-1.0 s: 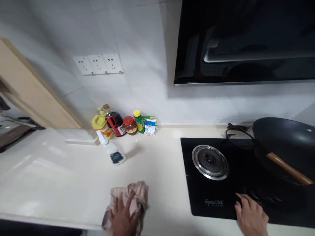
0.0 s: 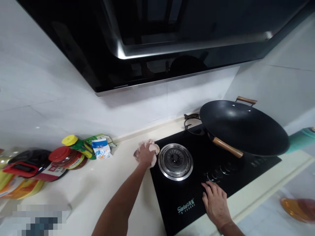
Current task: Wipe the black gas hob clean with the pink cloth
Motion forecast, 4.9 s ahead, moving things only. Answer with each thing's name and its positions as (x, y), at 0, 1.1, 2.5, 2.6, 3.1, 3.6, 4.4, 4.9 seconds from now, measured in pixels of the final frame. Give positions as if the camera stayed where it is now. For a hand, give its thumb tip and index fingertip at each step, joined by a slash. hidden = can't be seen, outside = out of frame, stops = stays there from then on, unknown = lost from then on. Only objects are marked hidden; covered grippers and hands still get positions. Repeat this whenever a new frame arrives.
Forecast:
pink cloth: (147, 153) (174, 216) (150, 148) (158, 143) (185, 144) (194, 175) (188, 183) (201, 158)
left hand: (153, 151)/(151, 144) (176, 232)/(171, 197) (109, 211)/(104, 203) (109, 211)/(104, 203) (109, 209)/(104, 201) stops
right hand: (205, 192)/(201, 184) (206, 190)/(201, 182) (153, 154)/(152, 147) (161, 147)/(160, 142) (189, 147)/(186, 144) (188, 182)/(189, 171) (187, 189)/(185, 183) (196, 157)/(200, 152)

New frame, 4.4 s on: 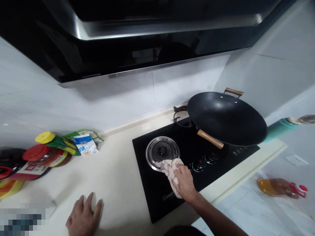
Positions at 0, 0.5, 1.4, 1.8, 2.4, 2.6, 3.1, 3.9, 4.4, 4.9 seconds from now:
pink cloth: (173, 174) (188, 150) (157, 133) (140, 152) (174, 177) (182, 165) (175, 138) (149, 141) (152, 170) (186, 170)
right hand: (172, 180)/(171, 174) (183, 149)/(187, 144) (151, 135)/(151, 129) (132, 162)/(133, 152) (169, 184)/(167, 177) (177, 164)/(176, 160) (169, 138)/(168, 135) (135, 149)/(141, 152) (141, 179)/(152, 183) (177, 166)/(180, 174)

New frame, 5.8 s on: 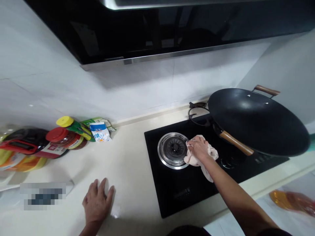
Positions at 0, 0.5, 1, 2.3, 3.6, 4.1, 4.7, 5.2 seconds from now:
pink cloth: (201, 154) (185, 133) (166, 134) (164, 139) (176, 167) (168, 165) (170, 136) (191, 145)
right hand: (189, 145)/(187, 145) (171, 135)/(170, 137) (160, 147)/(158, 148) (159, 135)/(161, 138) (187, 173)/(178, 166) (172, 168)/(167, 165) (168, 133)/(169, 134) (192, 141)/(190, 141)

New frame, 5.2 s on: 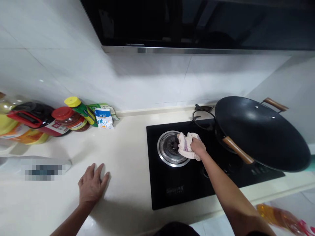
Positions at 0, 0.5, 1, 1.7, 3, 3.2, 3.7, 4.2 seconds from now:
pink cloth: (190, 146) (177, 177) (176, 174) (208, 145) (193, 181) stops
right hand: (192, 142)/(190, 142) (180, 167)/(178, 169) (170, 189)/(170, 172) (201, 139)/(209, 136) (179, 148)/(175, 145) (178, 148)/(175, 145) (179, 148)/(177, 143) (170, 157)/(174, 138)

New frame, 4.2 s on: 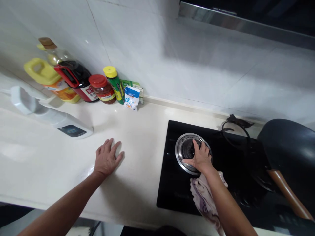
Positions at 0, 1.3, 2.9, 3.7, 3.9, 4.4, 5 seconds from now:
pink cloth: (208, 198) (208, 198) (208, 198) (208, 198) (208, 198) (210, 186) (226, 166)
right hand: (184, 158)/(193, 141) (202, 139)/(199, 144) (206, 149)/(201, 154) (199, 157)/(202, 158) (206, 161)/(206, 160) (194, 185)/(199, 173) (214, 154)/(222, 154)

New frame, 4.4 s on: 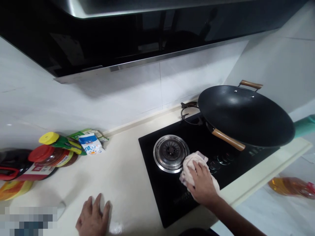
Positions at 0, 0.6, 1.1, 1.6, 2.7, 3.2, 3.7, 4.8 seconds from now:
pink cloth: (198, 173) (200, 147) (194, 175) (196, 189) (186, 181) (193, 153) (194, 144) (202, 197)
left hand: (104, 202)/(99, 195) (105, 202)/(100, 195) (105, 201)/(100, 195) (105, 203)/(100, 194) (106, 209)/(100, 200) unknown
right hand: (189, 181)/(188, 167) (189, 142)/(195, 137) (183, 179)/(183, 168) (188, 185)/(187, 185) (182, 177)/(180, 177) (194, 140)/(193, 143) (190, 133)/(190, 132) (199, 179)/(198, 178)

